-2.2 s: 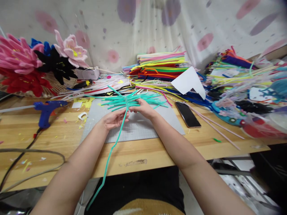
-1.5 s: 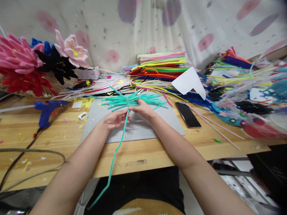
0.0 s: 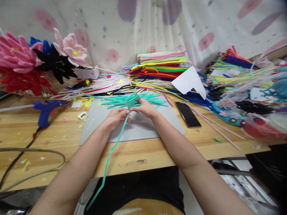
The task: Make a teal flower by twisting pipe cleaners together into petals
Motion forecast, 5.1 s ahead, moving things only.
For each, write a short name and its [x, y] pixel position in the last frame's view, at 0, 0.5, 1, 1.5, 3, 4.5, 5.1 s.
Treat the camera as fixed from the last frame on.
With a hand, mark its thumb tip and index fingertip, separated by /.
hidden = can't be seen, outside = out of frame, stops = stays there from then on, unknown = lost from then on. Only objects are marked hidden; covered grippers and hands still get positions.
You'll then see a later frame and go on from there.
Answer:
teal pipe cleaner flower with long stem: [129, 106] [129, 105] [129, 105] [129, 105] [126, 106] [119, 104] [116, 104]
left hand: [131, 111]/[130, 112] [131, 110]/[131, 110] [131, 110]/[131, 111] [131, 110]/[131, 110] [131, 109]/[128, 111] [123, 104]/[119, 106] [123, 104]/[119, 105]
right hand: [130, 109]/[131, 104] [130, 108]/[132, 103] [130, 108]/[131, 103] [130, 108]/[132, 103] [129, 108]/[129, 102] [135, 98]/[136, 99] [135, 99]/[135, 97]

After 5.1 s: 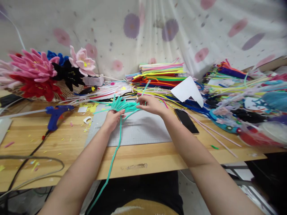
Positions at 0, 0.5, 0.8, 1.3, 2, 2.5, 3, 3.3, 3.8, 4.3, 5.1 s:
single teal pipe cleaner: [140, 99] [132, 113] [131, 113] [124, 121] [124, 119] [125, 118] [125, 118] [125, 117] [126, 117] [125, 117] [127, 115]
left hand: [126, 110]/[122, 110] [123, 108]/[119, 107] [125, 108]/[121, 110] [125, 110]/[127, 110] [128, 114]/[122, 115] [129, 115]/[123, 115] [128, 116]/[123, 116] [128, 115]/[123, 114] [127, 116]/[122, 116] [126, 115]/[120, 116] [127, 109]/[126, 113]
right hand: [138, 106]/[137, 104] [130, 112]/[131, 111] [132, 102]/[133, 103] [129, 104]/[133, 105] [132, 108]/[134, 112] [132, 110]/[132, 112] [131, 111]/[131, 113] [131, 112]/[132, 113] [132, 112]/[133, 112] [132, 112]/[133, 112] [133, 108]/[135, 110]

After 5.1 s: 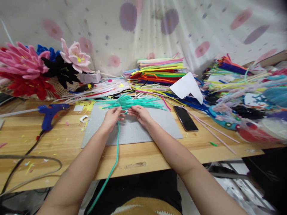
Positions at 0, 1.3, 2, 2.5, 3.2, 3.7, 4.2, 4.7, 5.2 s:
single teal pipe cleaner: [124, 113] [122, 111] [112, 107] [113, 108] [113, 110] [118, 105] [116, 107] [112, 106] [108, 106]
left hand: [124, 107]/[124, 111] [127, 110]/[124, 109] [126, 111]/[122, 110] [124, 112]/[122, 111] [126, 113]/[123, 117] [126, 110]/[124, 113] [126, 111]/[123, 115] [123, 113]/[123, 115] [121, 108]/[120, 111]
right hand: [131, 106]/[133, 108] [128, 109]/[129, 108] [128, 118]/[131, 116] [130, 112]/[130, 113] [128, 117]/[129, 113] [128, 116]/[128, 111] [129, 112]/[131, 108] [113, 109]/[113, 107] [120, 102]/[120, 103]

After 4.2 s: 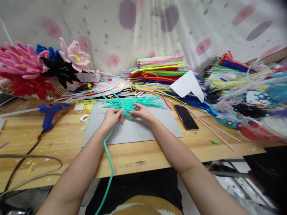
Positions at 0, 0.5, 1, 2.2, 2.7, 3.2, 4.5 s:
single teal pipe cleaner: [116, 106] [112, 105] [108, 105] [117, 106] stops
left hand: [126, 109]/[123, 114] [123, 112]/[123, 114] [121, 107]/[120, 110] [121, 107]/[120, 110] [119, 107]/[118, 111] [119, 106]/[118, 110] [123, 107]/[119, 106]
right hand: [129, 111]/[132, 107] [113, 108]/[113, 106] [119, 101]/[119, 102] [129, 116]/[128, 116] [130, 117]/[129, 115] [130, 116]/[129, 116] [128, 107]/[132, 106]

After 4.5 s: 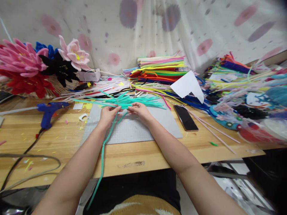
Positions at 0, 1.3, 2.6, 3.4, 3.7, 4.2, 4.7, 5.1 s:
right hand: [127, 107]/[131, 106] [128, 106]/[133, 103] [130, 106]/[131, 106] [132, 106]/[131, 107] [131, 105]/[132, 106] [130, 106]/[131, 104] [130, 109]/[131, 108] [129, 116]/[132, 114]

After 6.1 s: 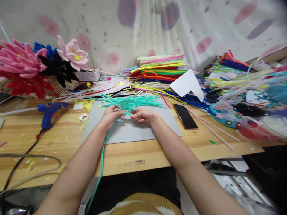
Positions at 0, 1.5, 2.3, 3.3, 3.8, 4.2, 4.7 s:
single teal pipe cleaner: [122, 109] [120, 108] [118, 110] [118, 109] [109, 107] [123, 100] [127, 110]
left hand: [126, 111]/[121, 108] [121, 106]/[118, 106] [124, 109]/[121, 110] [124, 109]/[118, 106] unknown
right hand: [131, 118]/[133, 115] [131, 106]/[131, 110] [127, 109]/[132, 109] [126, 109]/[130, 111] [107, 111]/[108, 107] [119, 105]/[120, 104] [131, 106]/[133, 106]

